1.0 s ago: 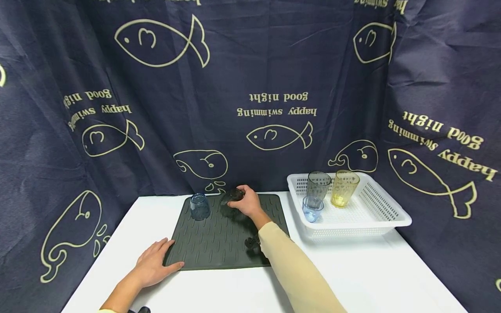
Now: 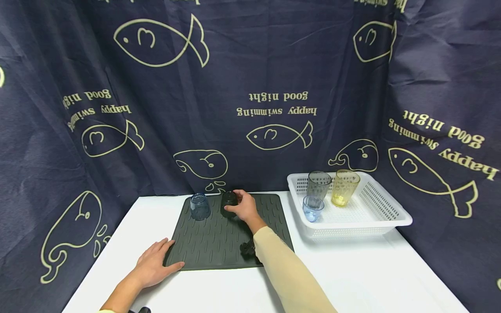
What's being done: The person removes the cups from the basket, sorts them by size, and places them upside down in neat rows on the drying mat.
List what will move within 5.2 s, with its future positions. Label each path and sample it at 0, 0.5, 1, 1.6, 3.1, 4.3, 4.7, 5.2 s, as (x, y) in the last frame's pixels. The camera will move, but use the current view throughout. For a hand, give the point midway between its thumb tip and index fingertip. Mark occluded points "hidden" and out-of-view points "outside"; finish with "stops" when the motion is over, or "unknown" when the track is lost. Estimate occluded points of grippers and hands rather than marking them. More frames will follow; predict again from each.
right hand: (229, 200) (229, 200) (230, 200) (231, 201) (277, 221) (325, 206) (326, 202) (321, 202)

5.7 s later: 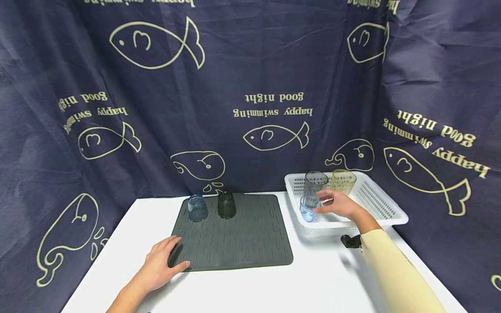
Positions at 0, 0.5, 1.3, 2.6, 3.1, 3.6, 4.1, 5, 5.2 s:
small blue glass: (309, 209) (309, 209) (310, 209) (313, 203) (307, 206) (288, 233) (273, 249) (262, 253) (262, 253)
left hand: (184, 252) (207, 260) (217, 264) (228, 254) (229, 251) (236, 250) (247, 252) (258, 252) (259, 253)
right hand: (317, 204) (316, 206) (314, 207) (317, 201) (310, 203) (290, 229) (274, 250) (264, 257) (263, 258)

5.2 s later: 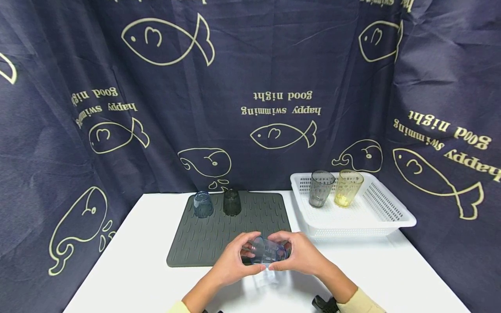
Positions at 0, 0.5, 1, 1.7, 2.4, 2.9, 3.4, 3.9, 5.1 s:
small blue glass: (268, 251) (266, 249) (266, 254) (262, 254) (262, 233) (264, 218) (265, 205) (265, 198) (262, 201)
left hand: (264, 251) (261, 250) (256, 254) (251, 255) (222, 247) (194, 245) (180, 250) stops
right hand: (268, 256) (271, 248) (271, 253) (266, 254) (267, 233) (269, 219) (270, 207) (269, 198) (264, 196)

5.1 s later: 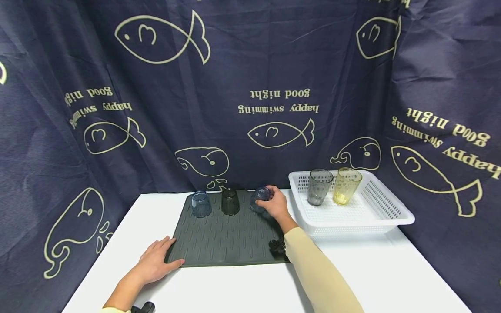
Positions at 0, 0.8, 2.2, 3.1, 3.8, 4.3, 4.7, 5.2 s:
right hand: (262, 195) (259, 196) (263, 197) (267, 210) (288, 223) (309, 223) (327, 215) (345, 199)

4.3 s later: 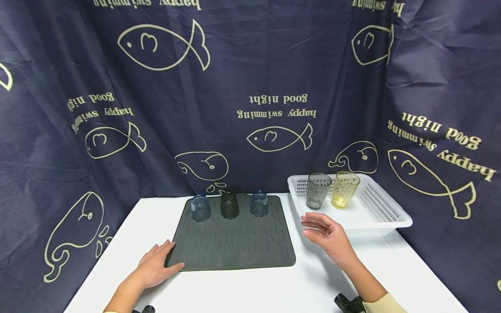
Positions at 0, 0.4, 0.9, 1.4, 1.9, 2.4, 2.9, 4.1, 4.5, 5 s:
right hand: (307, 226) (325, 218) (343, 202) (351, 186) (351, 178) (350, 179) (352, 178) (352, 182) (355, 179) (356, 174)

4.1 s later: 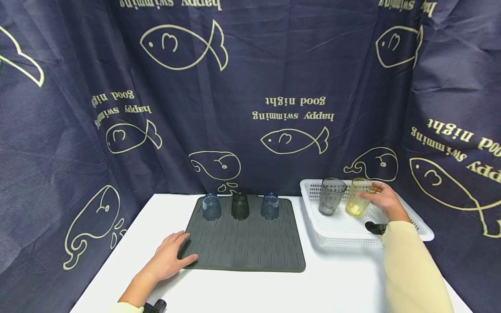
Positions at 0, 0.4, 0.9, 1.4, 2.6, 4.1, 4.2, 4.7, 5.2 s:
tall yellow glass: (359, 197) (364, 195) (366, 192) (362, 195) (321, 223) (279, 246) (279, 246) (281, 247) (278, 250)
left hand: (192, 247) (203, 241) (210, 242) (214, 242) (242, 245) (274, 242) (274, 243) (269, 244) (255, 248)
right hand: (368, 189) (372, 187) (374, 181) (369, 183) (322, 212) (279, 248) (278, 248) (285, 244) (294, 244)

